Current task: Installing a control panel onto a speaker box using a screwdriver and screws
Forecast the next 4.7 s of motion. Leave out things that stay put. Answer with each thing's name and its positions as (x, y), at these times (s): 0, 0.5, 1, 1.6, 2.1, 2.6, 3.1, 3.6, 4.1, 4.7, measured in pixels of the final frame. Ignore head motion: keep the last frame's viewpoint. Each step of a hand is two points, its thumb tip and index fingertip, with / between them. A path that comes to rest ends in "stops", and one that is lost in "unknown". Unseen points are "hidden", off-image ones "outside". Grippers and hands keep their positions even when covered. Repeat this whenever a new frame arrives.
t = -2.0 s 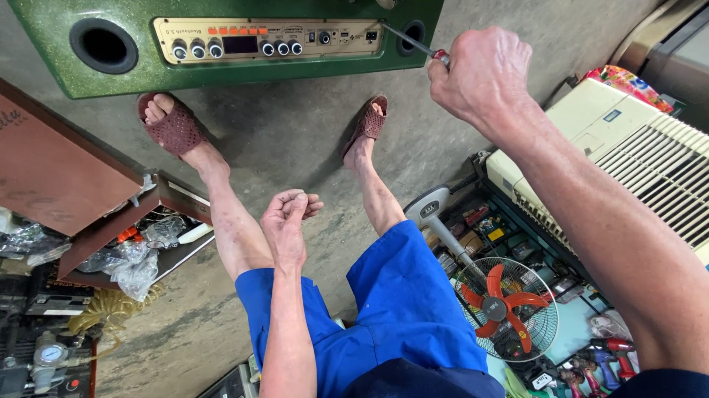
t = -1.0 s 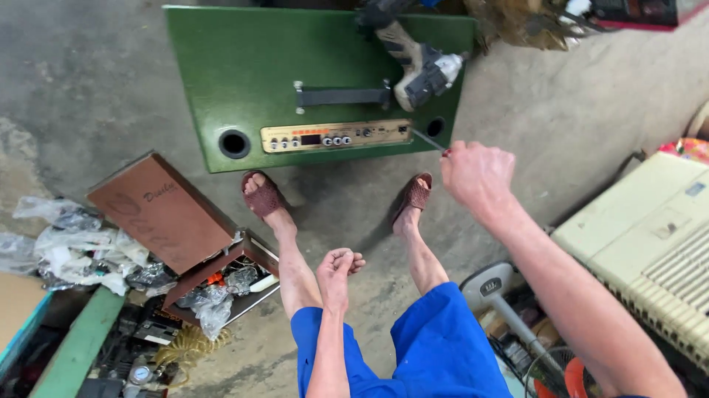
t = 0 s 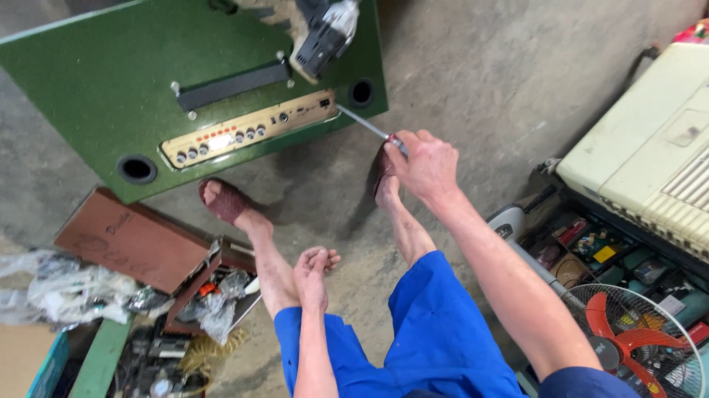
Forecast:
screwdriver with clear and red handle: (388, 138) (388, 138) (385, 131) (389, 135) (376, 131) (358, 126) (358, 127) (375, 124) (366, 124) (375, 135)
right hand: (391, 148)/(400, 140) (395, 147)/(394, 142) (390, 137)/(399, 133) (394, 148)/(399, 137) (386, 152)/(385, 142) (369, 150)/(369, 142) (378, 140)/(382, 133) (378, 136)/(400, 113) (388, 132)/(392, 128) (385, 148)/(398, 141)

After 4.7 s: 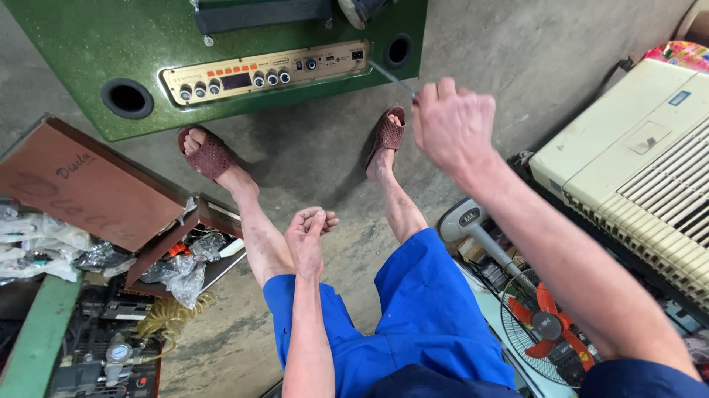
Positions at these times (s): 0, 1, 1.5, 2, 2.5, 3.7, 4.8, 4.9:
screwdriver with clear and red handle: (411, 93) (414, 115) (412, 112) (408, 103) (391, 91) (407, 105) (401, 91) (401, 91)
right hand: (420, 109)/(436, 103) (415, 126)/(432, 122) (415, 126)/(433, 124) (421, 115)/(425, 110) (408, 99)/(417, 92) (418, 106)/(437, 114) (412, 95)/(440, 107) (412, 95)/(441, 109)

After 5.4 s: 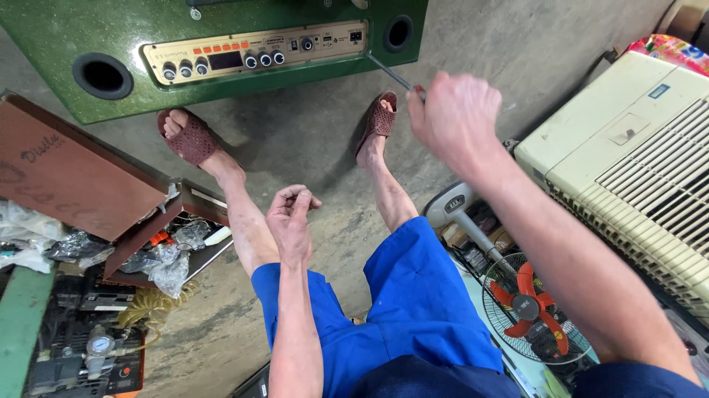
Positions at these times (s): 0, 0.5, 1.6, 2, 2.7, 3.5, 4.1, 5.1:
screwdriver with clear and red handle: (413, 91) (400, 208) (395, 212) (395, 204) (395, 143) (317, 126) (306, 124) (271, 117)
small screw: hidden hidden (323, 149) (322, 141) (329, 74) (256, 70) (259, 71) (205, 80)
left hand: (305, 193)/(302, 187) (311, 159)/(308, 151) (313, 149)/(323, 145) (311, 141)/(322, 136) (328, 87)/(339, 76) (268, 90)/(270, 74) (268, 89)/(273, 73) (274, 108)/(279, 86)
right hand: (416, 96)/(444, 107) (405, 216)/(416, 208) (397, 220)/(408, 213) (394, 214)/(406, 207) (402, 158)/(409, 149) (338, 156)/(334, 129) (326, 154)/(323, 127) (303, 120)/(348, 171)

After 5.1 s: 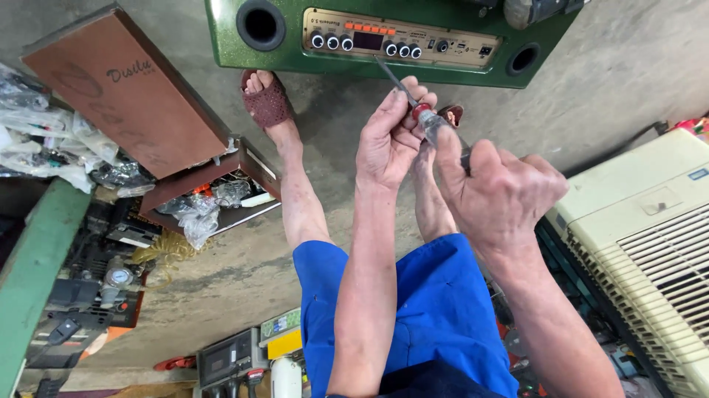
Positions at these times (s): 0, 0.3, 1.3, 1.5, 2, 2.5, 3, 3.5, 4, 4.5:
screwdriver with clear and red handle: (421, 112) (418, 129) (379, 112) (396, 112) (397, 121) (388, 127) (386, 121) (393, 120) (399, 121) (396, 124)
small screw: (374, 57) (373, 63) (341, 74) (336, 76) (336, 66) (340, 77) (338, 73) (336, 68) (346, 67) (342, 74)
left hand: (398, 100)/(410, 81) (407, 103)/(413, 101) (378, 99)/(386, 85) (378, 96)/(385, 78) (386, 95)/(394, 83) (385, 90)/(395, 78) (377, 89)/(388, 74) (375, 89)/(385, 73) (384, 89)/(394, 72) (385, 90)/(390, 76)
right hand: (454, 124)/(481, 184) (428, 174)/(441, 142) (398, 95)/(418, 96) (403, 139)/(434, 106) (397, 145)/(425, 134) (405, 128)/(410, 134) (398, 113)/(423, 107) (397, 126)/(429, 148) (405, 132)/(428, 133) (416, 131)/(422, 126)

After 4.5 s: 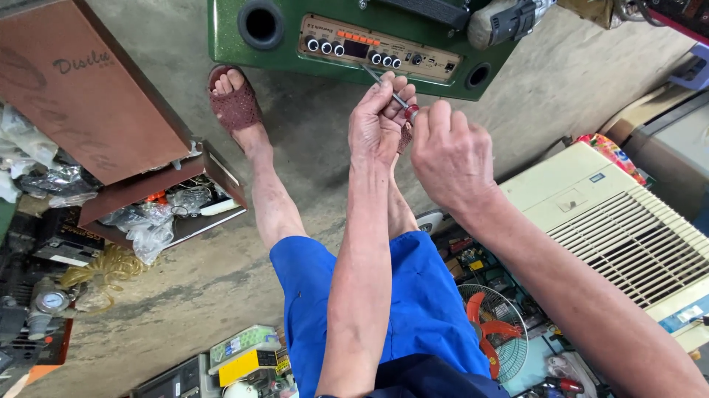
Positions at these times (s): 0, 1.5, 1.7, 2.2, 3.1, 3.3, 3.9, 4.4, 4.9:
screwdriver with clear and red handle: (410, 112) (361, 80) (361, 94) (306, 31) (376, 73) (347, 60) (367, 91) (425, 177) (416, 196)
small screw: hidden hidden hidden hidden hidden hidden (311, 7) (315, 105) (306, 139)
left hand: (386, 86)/(389, 74) (326, 151)/(337, 144) (327, 159)/(332, 154) (326, 162)/(334, 161) (310, 149)/(315, 139) (311, 149)/(314, 141) (304, 135)/(309, 123) (299, 102)/(310, 83) (298, 144)/(307, 131)
right hand: (428, 118)/(434, 113) (367, 115)/(375, 84) (364, 126)/(374, 94) (306, 58)/(318, 43) (379, 101)/(390, 83) (346, 85)/(360, 69) (370, 120)/(384, 98) (438, 201)/(447, 181) (425, 216)/(433, 199)

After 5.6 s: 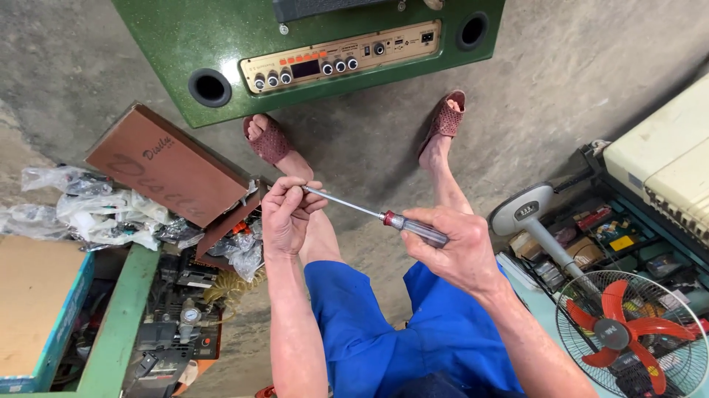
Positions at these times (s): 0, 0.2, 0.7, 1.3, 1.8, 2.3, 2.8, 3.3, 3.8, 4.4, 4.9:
screwdriver with clear and red handle: (387, 218) (386, 216) (357, 210) (324, 170) (325, 162) (340, 160) (322, 156) (304, 137) (294, 131) (259, 135) (223, 141)
small screw: (302, 187) (301, 185) (291, 166) (279, 120) (269, 117) (273, 119) (272, 106) (266, 86) (266, 85) (207, 85) (175, 102)
left hand: (294, 190)/(298, 183) (291, 186)/(295, 178) (281, 160)/(277, 150) (269, 120)/(270, 110) (262, 121)/(261, 106) (262, 123)/(261, 109) (263, 111)/(266, 97) (272, 102)/(275, 85) (275, 102)/(277, 86) (270, 112)/(275, 89) (261, 118)/(269, 97)
right hand: (405, 233)/(406, 217) (405, 233)/(405, 217) (381, 222)/(370, 213) (343, 197)/(356, 197) (344, 190)/(356, 184) (359, 186)/(377, 180) (338, 186)/(347, 182) (320, 166)/(327, 161) (313, 159)/(322, 151) (263, 157)/(283, 142) (243, 190)/(271, 170)

